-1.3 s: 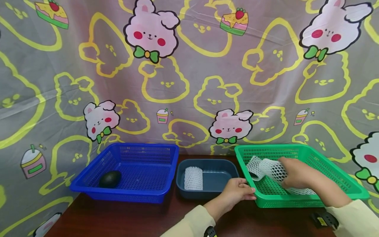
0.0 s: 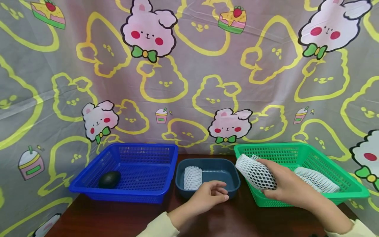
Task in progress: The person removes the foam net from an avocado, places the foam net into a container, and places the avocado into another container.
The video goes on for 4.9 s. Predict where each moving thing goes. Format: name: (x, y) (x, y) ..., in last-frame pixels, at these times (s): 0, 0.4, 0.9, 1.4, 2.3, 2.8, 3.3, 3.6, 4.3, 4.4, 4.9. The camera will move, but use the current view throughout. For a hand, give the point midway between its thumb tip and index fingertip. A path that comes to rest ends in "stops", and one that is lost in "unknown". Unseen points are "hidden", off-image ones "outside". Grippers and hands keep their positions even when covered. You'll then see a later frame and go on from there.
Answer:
dark green avocado: (262, 176) (247, 186) (229, 200) (216, 209) (210, 216) stops
white foam net sleeve: (257, 173) (242, 183) (226, 197) (213, 208) (208, 216) (208, 216) (210, 215) (212, 217) stops
left hand: (228, 191) (214, 195) (200, 202) (191, 207) (191, 214) (193, 214) (195, 215) (196, 217) (197, 216) (198, 214) (199, 219)
right hand: (259, 176) (244, 185) (227, 201) (217, 211) (211, 218) (210, 218) (213, 216) (217, 216) (220, 220) stops

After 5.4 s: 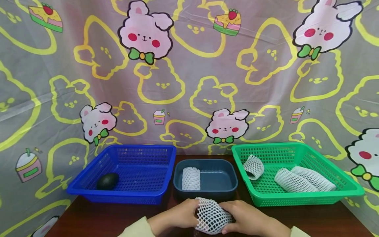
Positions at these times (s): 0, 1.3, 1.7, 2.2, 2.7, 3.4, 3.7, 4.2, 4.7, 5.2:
dark green avocado: (210, 217) (201, 212) (199, 212) (199, 213) (198, 212) (193, 213) (189, 212) (186, 211) (183, 211) (182, 211)
white foam net sleeve: (213, 217) (209, 214) (209, 214) (208, 214) (208, 214) (210, 215) (214, 212) (221, 207) (221, 195) (212, 174)
left hand: (200, 220) (197, 216) (195, 214) (196, 215) (196, 216) (192, 215) (188, 214) (182, 213) (180, 213) (179, 213)
right hand: (217, 221) (220, 217) (221, 217) (210, 215) (209, 218) (213, 216) (219, 213) (226, 209) (227, 196) (216, 176)

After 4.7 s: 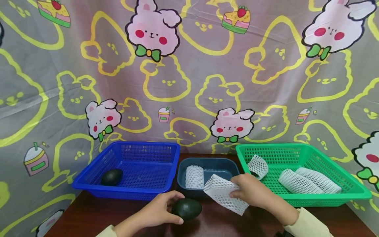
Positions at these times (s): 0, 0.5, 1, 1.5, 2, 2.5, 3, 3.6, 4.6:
dark green avocado: (187, 209) (186, 208) (186, 209) (186, 208) (186, 209) (186, 208) (186, 208) (186, 208) (169, 180)
white foam net sleeve: (225, 194) (217, 173) (212, 167) (209, 172) (209, 174) (209, 175) stops
left hand: (184, 210) (183, 210) (183, 211) (183, 211) (184, 211) (184, 210) (183, 211) (183, 209) (166, 180)
right hand: (231, 195) (220, 175) (214, 168) (212, 175) (214, 177) (212, 179) (215, 176) (215, 171) (187, 173)

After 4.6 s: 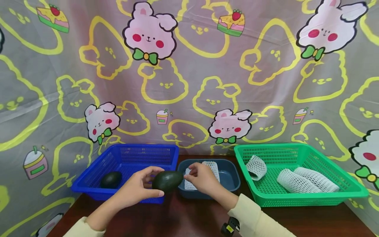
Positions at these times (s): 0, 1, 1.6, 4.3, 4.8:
dark green avocado: (168, 181) (141, 164) (132, 164) hidden hidden
left hand: (164, 182) (139, 165) (130, 166) unknown
right hand: (186, 174) (167, 184) stops

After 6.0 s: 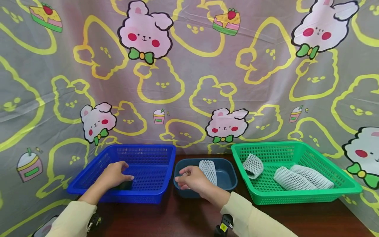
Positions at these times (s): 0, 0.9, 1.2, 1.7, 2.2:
left hand: (130, 174) (159, 170) (169, 170) (190, 174) (213, 182)
right hand: (177, 177) (200, 167) (208, 164) (227, 162) (244, 158)

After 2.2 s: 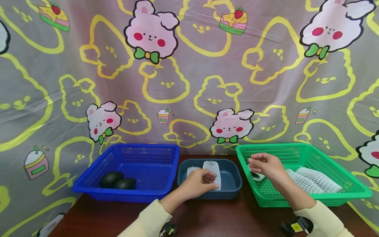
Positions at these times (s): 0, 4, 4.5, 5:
left hand: (217, 183) (256, 187) stops

